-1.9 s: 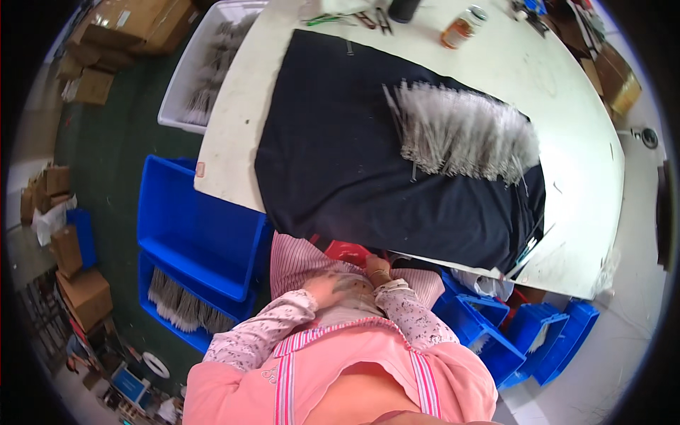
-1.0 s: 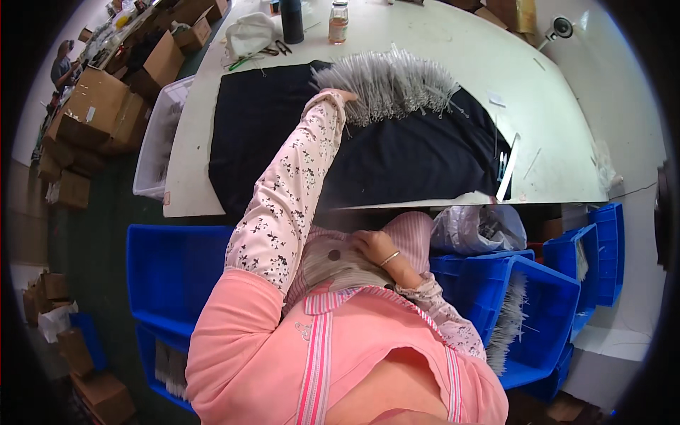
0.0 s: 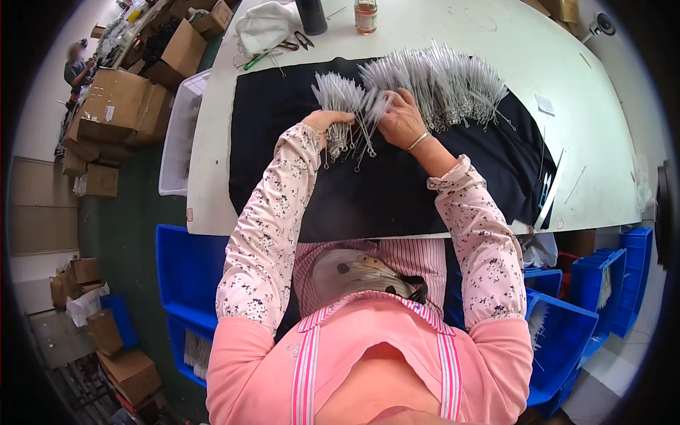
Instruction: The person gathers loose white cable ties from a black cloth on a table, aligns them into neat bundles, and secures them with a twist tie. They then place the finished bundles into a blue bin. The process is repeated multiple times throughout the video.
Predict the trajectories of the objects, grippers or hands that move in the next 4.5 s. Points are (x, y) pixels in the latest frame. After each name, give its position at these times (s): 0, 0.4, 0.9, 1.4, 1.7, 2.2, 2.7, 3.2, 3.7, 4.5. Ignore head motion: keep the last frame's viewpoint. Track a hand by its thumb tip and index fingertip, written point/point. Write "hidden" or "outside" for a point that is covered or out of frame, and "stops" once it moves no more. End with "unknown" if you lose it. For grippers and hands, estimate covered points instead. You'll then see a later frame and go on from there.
bundle of white wire brushes: (340, 112) (347, 112) (312, 124) (289, 152) (309, 212) (337, 169) (354, 171) (338, 184) (339, 174) (360, 145)
left hand: (352, 114)/(355, 117) (357, 117)/(355, 117) (332, 134)/(323, 130) (307, 159)/(304, 159) (330, 226)/(328, 223) (299, 182)/(308, 162) (368, 174)/(362, 160) (348, 155)/(346, 131) (351, 143)/(345, 133) (278, 191)/(278, 178)
right hand: (382, 120)/(378, 114) (357, 111)/(359, 121) (363, 99)/(365, 83) (364, 121)/(353, 91) (321, 202)/(294, 191) (333, 194)/(325, 178) (341, 210)/(329, 130) (301, 162)/(306, 147) (307, 144)/(314, 134) (403, 108)/(406, 129)

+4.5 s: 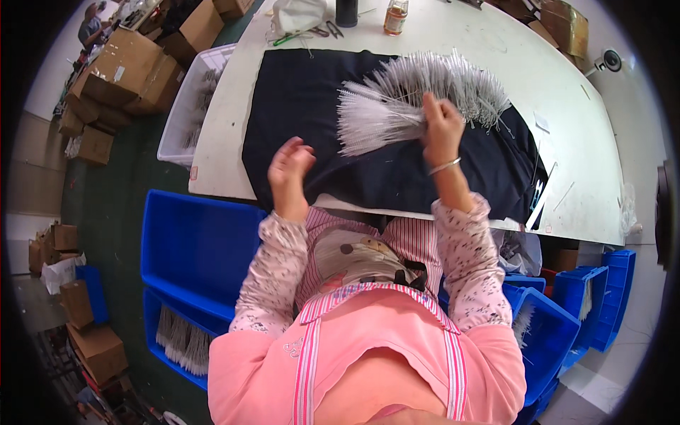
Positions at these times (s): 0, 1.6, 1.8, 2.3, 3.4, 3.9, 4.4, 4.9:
bundle of white wire brushes: (385, 121) (353, 142) (357, 142) (358, 140) (368, 142) (368, 145) stops
left hand: (302, 150)/(301, 140) (369, 168)/(368, 162) (368, 163)/(365, 158) (365, 155)/(360, 153) (363, 160)/(361, 161) (367, 165)/(355, 161) (368, 163)/(357, 169) (358, 157)/(367, 169)
right hand: (428, 94)/(427, 114) (371, 144)/(368, 149) (373, 142)/(372, 144) (367, 146)/(369, 148) (375, 147)/(372, 141) (378, 145)/(367, 145) (386, 146)/(371, 145) (382, 147)/(374, 145)

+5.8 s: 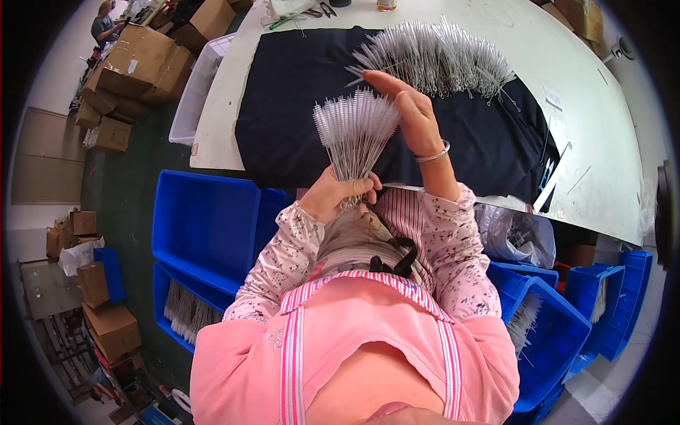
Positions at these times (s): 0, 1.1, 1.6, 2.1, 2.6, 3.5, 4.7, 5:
bundle of white wire brushes: (355, 143) (279, 65) (286, 72) (282, 77) stops
bundle of white wire brushes: hidden hidden hidden (396, 66) (395, 57) (384, 63) (322, 96) (335, 125)
left hand: (370, 183)/(373, 172) (290, 80)/(265, 78) (300, 88)/(261, 74) (382, 66)/(379, 73) (408, 60)/(399, 70) (394, 68)/(389, 73) (335, 119)/(335, 107) (338, 157)/(346, 138)
right hand: (395, 93)/(378, 71) (389, 73)/(390, 73) (407, 60)/(409, 56) (420, 66)/(425, 64) (406, 73)/(409, 72) (403, 75)/(398, 75) (394, 64)/(396, 65) (364, 71)/(360, 65)

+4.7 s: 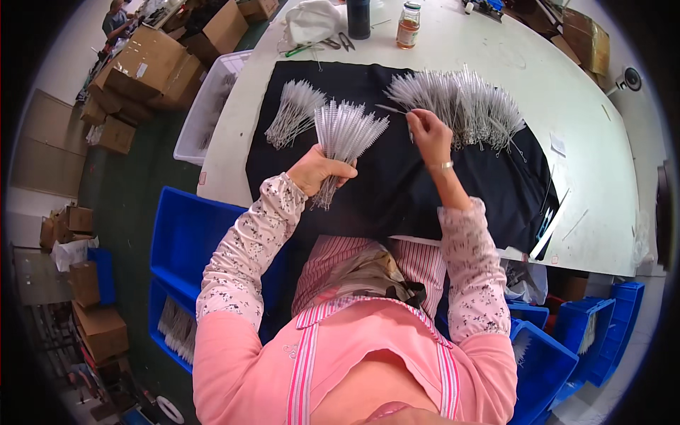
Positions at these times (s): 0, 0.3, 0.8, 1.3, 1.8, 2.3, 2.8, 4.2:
bundle of white wire brushes: (340, 147) (352, 180) (370, 208) (422, 232) (401, 203) (386, 234) (363, 173) (366, 182)
single white wire brush: hidden hidden (389, 170) (483, 177) (526, 206) stops
left hand: (351, 172)/(352, 159) (353, 213)/(362, 193) (361, 243)/(379, 217) (408, 261)/(421, 246) (403, 226)/(408, 219) (393, 257)/(392, 255) (378, 180)/(378, 169) (383, 174)/(382, 166)
right hand: (412, 115)/(413, 115) (388, 133)/(384, 125) (403, 148)/(403, 152) (517, 164)/(515, 169) (566, 189)/(561, 191) (391, 234)/(379, 218) (353, 206)/(353, 183) (348, 184)/(362, 167)

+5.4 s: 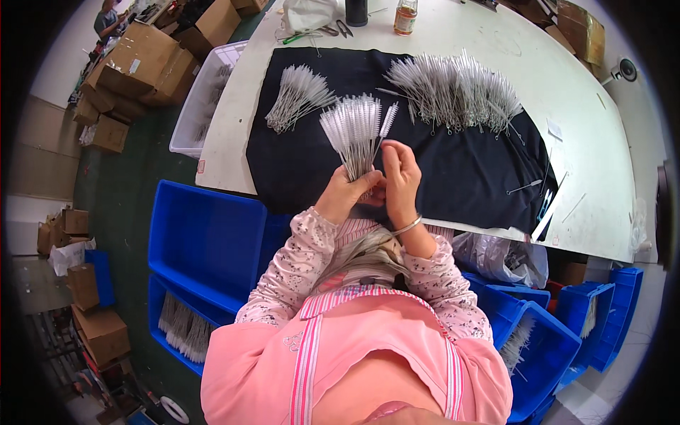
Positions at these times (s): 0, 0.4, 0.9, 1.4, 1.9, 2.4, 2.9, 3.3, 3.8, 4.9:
bundle of white wire brushes: (357, 140) (363, 144) (364, 142) (366, 139) (366, 143) (369, 160) (385, 165) (389, 163) (377, 142) (381, 132)
single white wire brush: hidden hidden hidden hidden hidden hidden (429, 144) (488, 126) (529, 184) (529, 184)
left hand: (377, 174)/(379, 171) (381, 183)/(377, 169) (377, 177)/(370, 167) (376, 181)/(366, 164) (378, 184)/(369, 164) (372, 201)/(365, 177) (379, 202)/(376, 179) (387, 204)/(381, 182) (386, 188)/(382, 169) (364, 151)/(360, 158)
right hand: (387, 151)/(383, 155) (380, 147)/(379, 153) (375, 149)/(372, 149) (374, 150)/(373, 140) (379, 156)/(378, 140) (419, 101)/(406, 100) (404, 126)/(404, 124) (534, 99)/(531, 109) (466, 173)/(465, 161) (372, 148)/(372, 140)

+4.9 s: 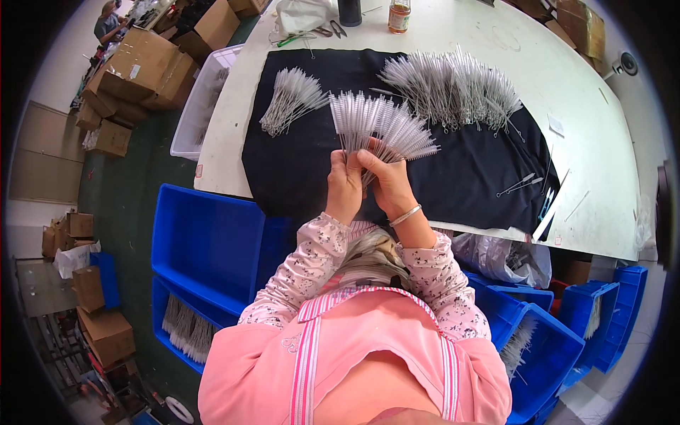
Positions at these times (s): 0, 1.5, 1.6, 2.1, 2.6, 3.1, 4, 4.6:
bundle of white wire brushes: (374, 133) (360, 133) (360, 134) (360, 138) (366, 141) (371, 144) (352, 136) (360, 139)
left hand: (357, 153)/(354, 160) (376, 173)/(368, 152) (376, 172)/(367, 151) (374, 174)/(369, 156) (378, 181)/(372, 161) (382, 190)/(377, 164) (377, 169)/(373, 156) (378, 174)/(370, 156)
right hand: (364, 149)/(365, 141) (378, 137)/(371, 135) (379, 137)/(372, 134) (371, 147)/(371, 144) (381, 142)/(375, 132) (413, 130)/(403, 101) (385, 143)/(384, 140) (377, 145)/(375, 141)

